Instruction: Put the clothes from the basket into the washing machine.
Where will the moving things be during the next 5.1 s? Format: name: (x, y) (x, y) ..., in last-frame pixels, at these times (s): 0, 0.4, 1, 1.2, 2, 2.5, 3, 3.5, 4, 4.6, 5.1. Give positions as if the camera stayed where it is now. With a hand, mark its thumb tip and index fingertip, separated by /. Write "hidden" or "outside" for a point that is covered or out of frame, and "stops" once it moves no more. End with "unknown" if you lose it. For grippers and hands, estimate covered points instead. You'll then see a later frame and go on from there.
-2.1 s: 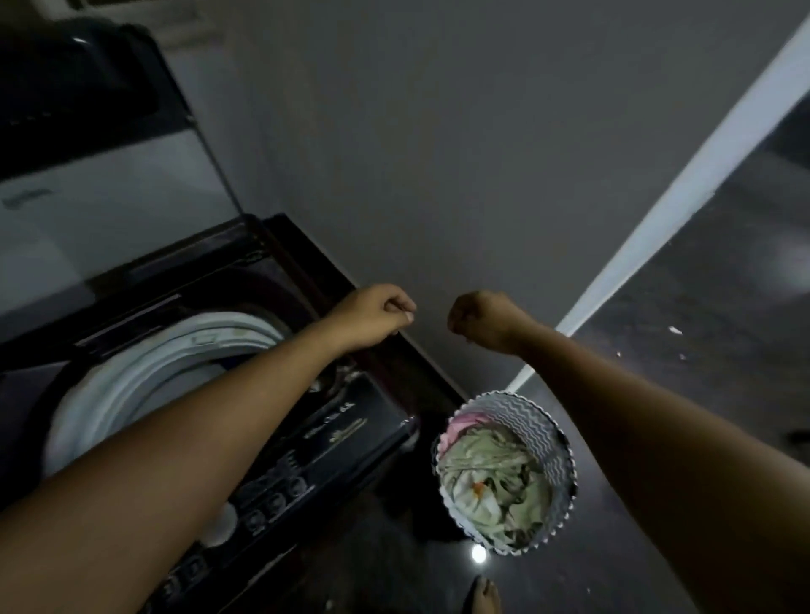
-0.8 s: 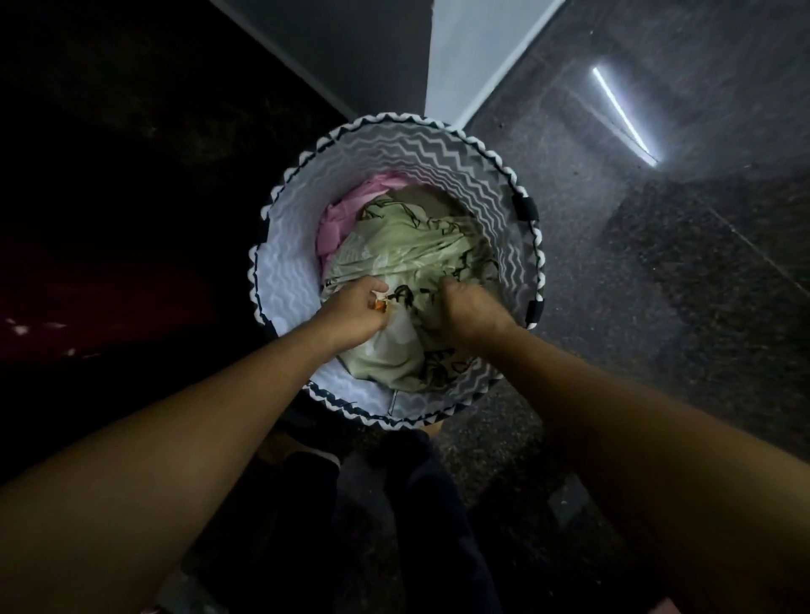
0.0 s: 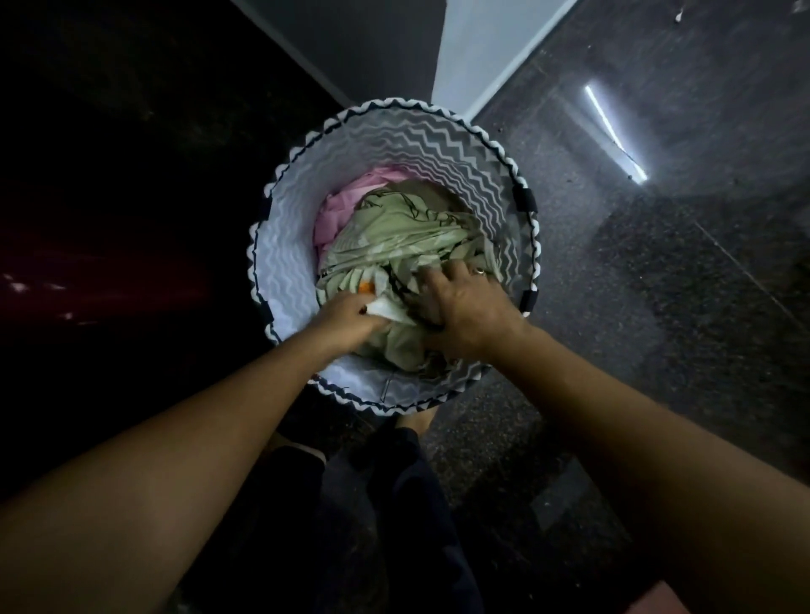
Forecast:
light green floral sheet: (402, 279) (400, 260) (434, 178) (434, 213) (394, 281) (371, 280) (371, 257) hidden hidden hidden hidden
left hand: (388, 320)/(383, 303) (375, 246)/(397, 236) (411, 279)/(378, 207) (366, 249)/(360, 229) (320, 298)/(339, 288) (244, 228)/(310, 216) (320, 135)/(282, 121) unknown
right hand: (421, 339)/(428, 271) (431, 296)/(429, 260) (533, 14)/(429, 78) (419, 204)/(445, 180) (391, 381)/(382, 348) (458, 217)/(499, 166) (448, 192)/(437, 175) unknown

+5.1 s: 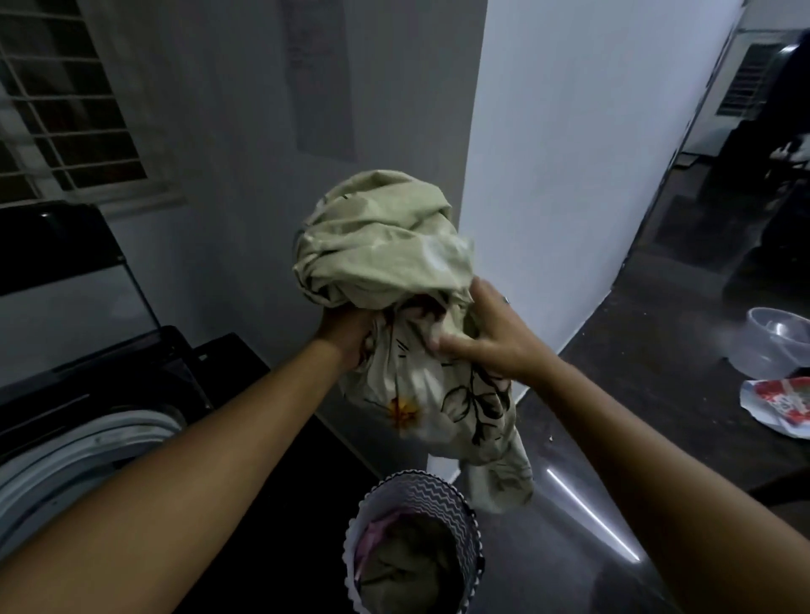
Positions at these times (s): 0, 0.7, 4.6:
light green floral sheet: (405, 317) (292, 263) (102, 531)
left hand: (384, 297)/(380, 299) (274, 242)/(294, 251) (75, 542)/(95, 528)
right hand: (430, 340)/(444, 279) (391, 293)/(372, 305) (125, 510)/(139, 504)

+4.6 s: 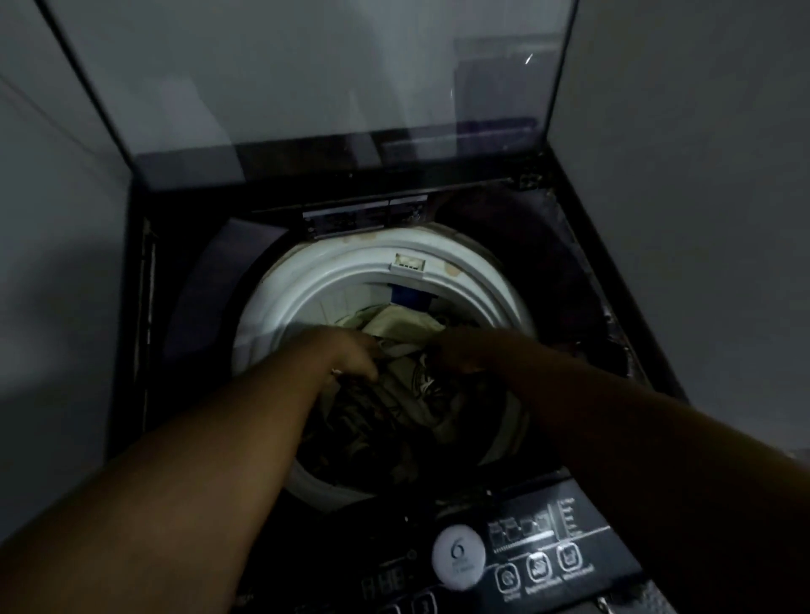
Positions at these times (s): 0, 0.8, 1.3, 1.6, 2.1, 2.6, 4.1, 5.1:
light green floral sheet: (399, 380) (369, 339) stops
olive brown cloth: (642, 539) (642, 539) (642, 539) (642, 539) (620, 531) (663, 548) hidden hidden
left hand: (385, 391)/(378, 358) outside (704, 517)/(704, 507) (633, 515)/(622, 495) (599, 522)/(599, 519) (617, 545)/(614, 503) outside unknown
right hand: (427, 370)/(429, 360) outside/(809, 381) (730, 544)/(717, 534) (652, 534)/(651, 516) (623, 518)/(614, 491) (695, 549)/(698, 553) outside outside

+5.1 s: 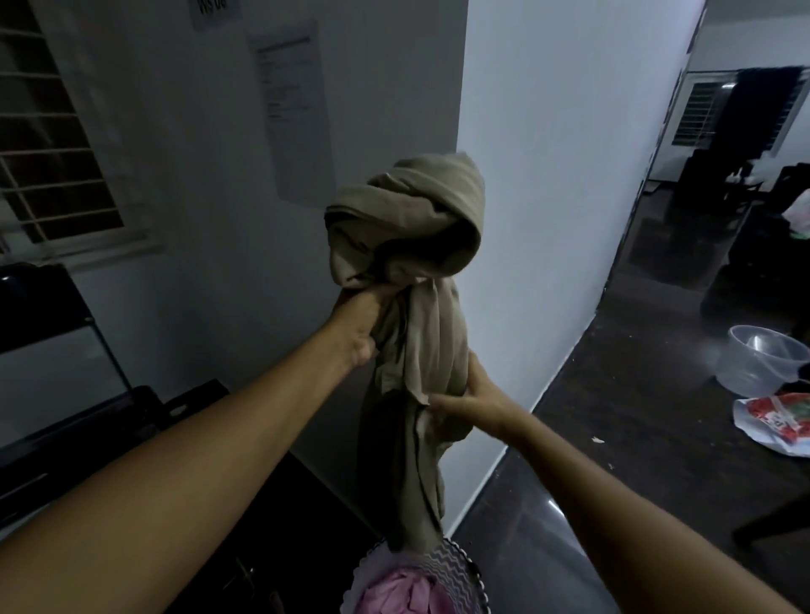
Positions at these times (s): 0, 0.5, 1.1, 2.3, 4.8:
olive brown cloth: (411, 310) (403, 313) (399, 349) outside outside
left hand: (415, 277)/(416, 270) (346, 304)/(359, 347) (395, 308)/(375, 280) outside (41, 606)/(45, 568)
right hand: (419, 401)/(444, 338) (466, 308)/(447, 285) (403, 288)/(405, 266) (177, 352)/(154, 356) (92, 583)/(91, 563)

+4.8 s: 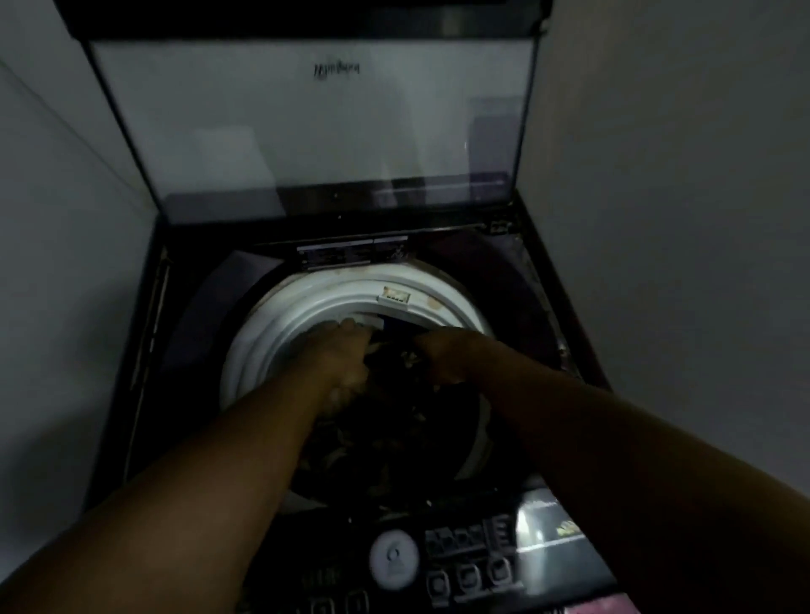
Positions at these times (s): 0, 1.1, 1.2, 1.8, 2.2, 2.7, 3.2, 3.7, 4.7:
pink curtain: (607, 606) (607, 606) (607, 606) (607, 606) (623, 567) (665, 586) outside outside hidden
left hand: (377, 371)/(375, 329) (734, 599)/(721, 550) (699, 604)/(691, 559) (573, 545)/(559, 522) (596, 540)/(574, 535) (618, 567)/(609, 540) outside/(744, 568) outside unknown
right hand: (421, 382)/(413, 352) outside/(765, 587) outside/(734, 602) (609, 572)/(613, 549) (588, 599)/(609, 550) (667, 587)/(659, 580) outside outside outside

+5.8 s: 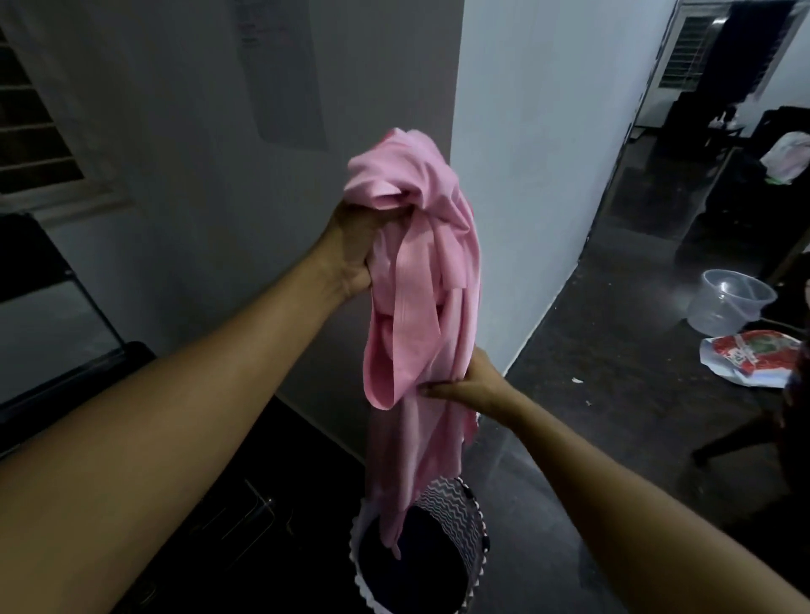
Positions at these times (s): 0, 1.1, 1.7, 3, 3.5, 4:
pink curtain: (418, 304) (368, 273) outside (47, 583) (64, 587) (80, 591)
left hand: (416, 205)/(413, 196) (353, 284)/(330, 264) outside (36, 578)/(39, 522) unknown
right hand: (419, 391)/(439, 342) (404, 218)/(384, 231) (133, 354)/(134, 370) (30, 553)/(43, 515) unknown

